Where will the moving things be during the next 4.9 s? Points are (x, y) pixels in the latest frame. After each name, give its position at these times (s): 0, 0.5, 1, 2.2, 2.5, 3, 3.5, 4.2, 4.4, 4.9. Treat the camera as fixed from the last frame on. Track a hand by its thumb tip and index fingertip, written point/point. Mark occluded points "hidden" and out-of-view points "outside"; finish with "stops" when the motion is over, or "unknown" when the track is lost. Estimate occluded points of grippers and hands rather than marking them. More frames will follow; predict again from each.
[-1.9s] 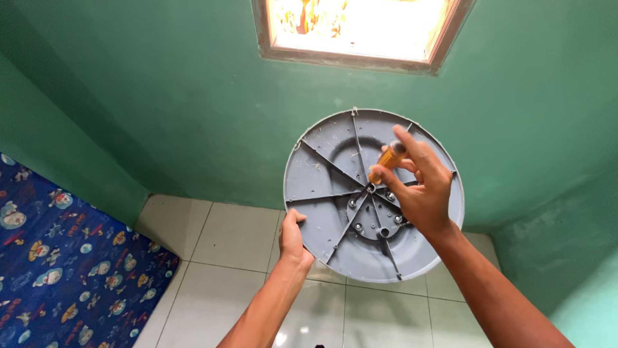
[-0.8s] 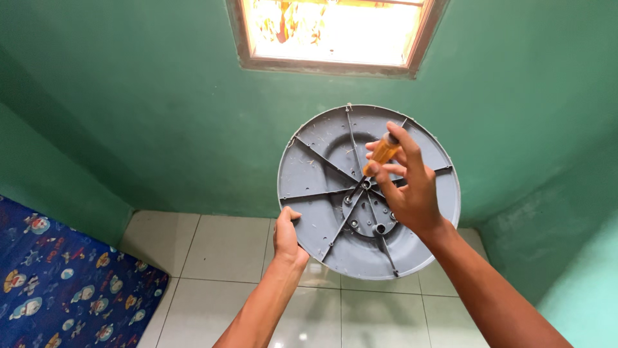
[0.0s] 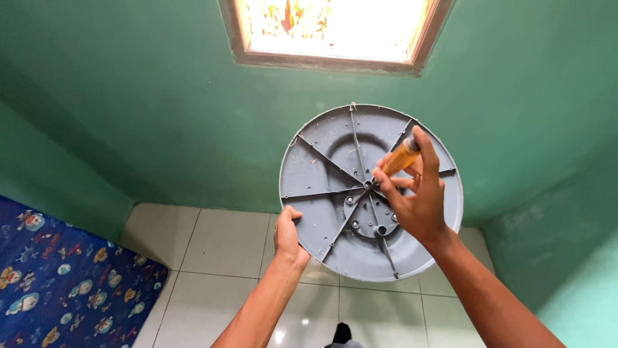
round gray plastic fan base: (371, 192) (368, 189) (368, 187) (364, 185) (361, 186) stops
orange-handled screwdriver: (388, 171) (389, 183) (389, 180) (387, 176) (378, 190) (366, 194) (368, 190) stops
right hand: (379, 175)/(419, 129) (379, 187)/(417, 138) (376, 185)/(413, 136) (376, 184)/(413, 134) (375, 192)/(392, 156) (368, 194)/(368, 165) (373, 184)/(373, 161) (375, 183)/(378, 157) (381, 179)/(377, 160) (367, 191)/(378, 159)

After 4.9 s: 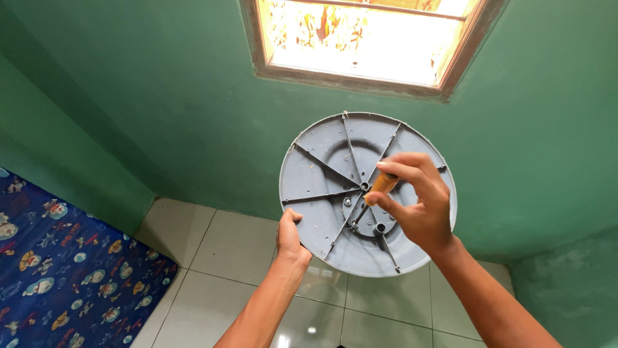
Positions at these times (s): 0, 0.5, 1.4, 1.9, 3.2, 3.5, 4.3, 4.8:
right hand: (372, 195)/(383, 165) (377, 184)/(387, 160) (374, 190)/(385, 157) (375, 186)/(385, 151) (386, 187)/(393, 157) (383, 181)/(395, 152) (382, 183)/(398, 151) (385, 187)/(398, 153)

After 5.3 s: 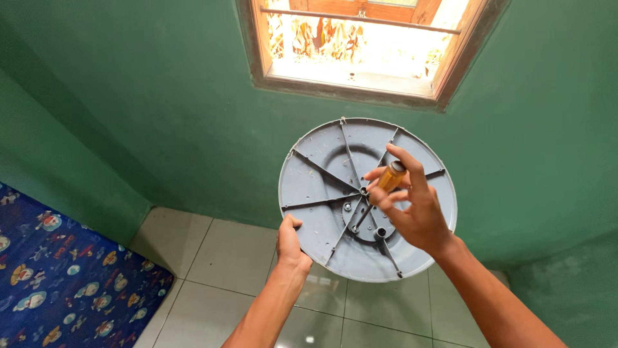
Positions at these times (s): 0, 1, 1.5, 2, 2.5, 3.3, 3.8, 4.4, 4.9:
round gray plastic fan base: (367, 199) (365, 198) (367, 199) (361, 200) (356, 200) (357, 199) (355, 197) stops
orange-handled screwdriver: (380, 191) (383, 192) (384, 195) (413, 185) (417, 190) (419, 191) (411, 195) (406, 199) (403, 197)
left hand: (299, 220)/(306, 213) (299, 219)/(305, 212) (299, 219)/(305, 214) (295, 220)/(302, 214) (291, 221)/(299, 212) (289, 220)/(295, 214) (289, 220)/(296, 212) (288, 217)/(295, 207) (285, 208)/(294, 199)
right hand: (374, 192)/(390, 147) (371, 197)/(397, 147) (371, 201)/(396, 152) (397, 189)/(429, 142) (403, 191)/(435, 149) (405, 188)/(440, 150) (402, 189)/(427, 159) (405, 194)/(419, 163) (406, 192)/(430, 152)

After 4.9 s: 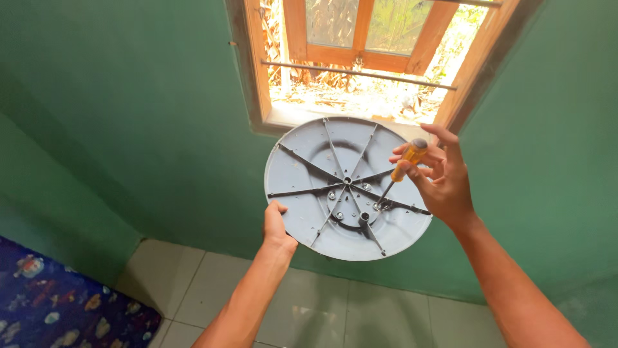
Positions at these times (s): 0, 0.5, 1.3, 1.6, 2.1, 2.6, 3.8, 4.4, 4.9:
orange-handled screwdriver: (401, 171) (386, 167) (384, 168) (392, 169) (388, 175) (389, 176) (385, 168) stops
right hand: (403, 166)/(421, 130) (380, 157)/(393, 132) (379, 162)/(393, 132) (393, 157)/(405, 132) (396, 168)/(393, 147) (395, 167)/(396, 145) (391, 156)/(393, 138) (390, 154)/(394, 138) (390, 151)/(395, 133)

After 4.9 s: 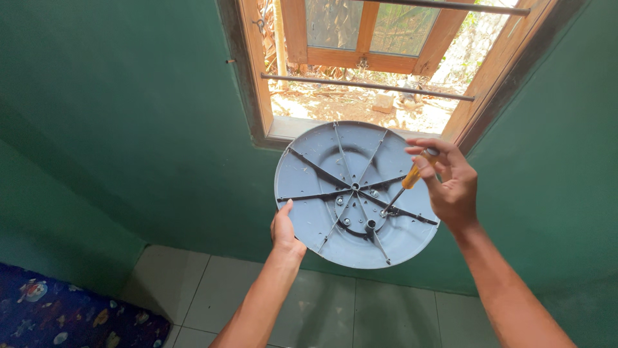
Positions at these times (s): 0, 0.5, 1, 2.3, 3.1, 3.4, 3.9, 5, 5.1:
right hand: (415, 160)/(420, 140) (412, 165)/(420, 137) (408, 170)/(423, 135) (413, 165)/(426, 143) (405, 169)/(419, 144) (414, 167)/(419, 134) (413, 167)/(421, 142) (403, 171)/(420, 140) (400, 171)/(419, 140)

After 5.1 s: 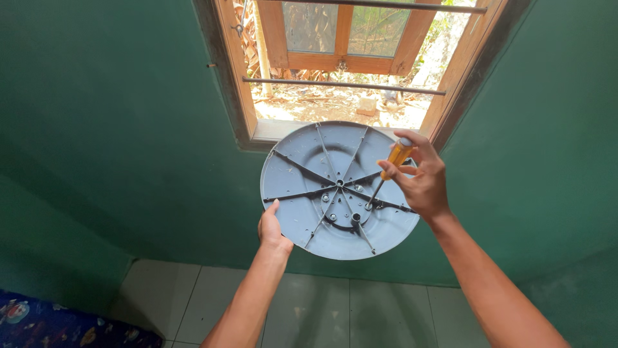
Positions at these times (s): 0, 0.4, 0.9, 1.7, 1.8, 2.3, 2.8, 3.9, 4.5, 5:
round gray plastic fan base: (341, 190) (342, 188) (331, 174) (328, 203) (327, 207) (330, 216) (346, 250) (344, 261) stops
orange-handled screwdriver: (388, 170) (391, 163) (396, 114) (412, 107) (406, 113) (390, 152) (400, 208) (387, 238) (374, 237) (377, 232)
left hand: (277, 200)/(285, 196) (277, 199)/(287, 194) (256, 192)/(269, 189) (244, 199)/(256, 208) (245, 203)/(259, 212) (258, 214)/(273, 222) (277, 252)/(287, 251) (285, 256)/(266, 228) (363, 282)/(361, 276) (367, 280)/(366, 276)
right hand: (378, 163)/(394, 131) (387, 157)/(407, 121) (381, 122)/(408, 67) (410, 113)/(423, 77) (402, 118)/(417, 86) (386, 151)/(390, 139) (397, 204)/(400, 184) (380, 238)/(390, 213) (368, 241)/(371, 216) (376, 234)/(371, 214)

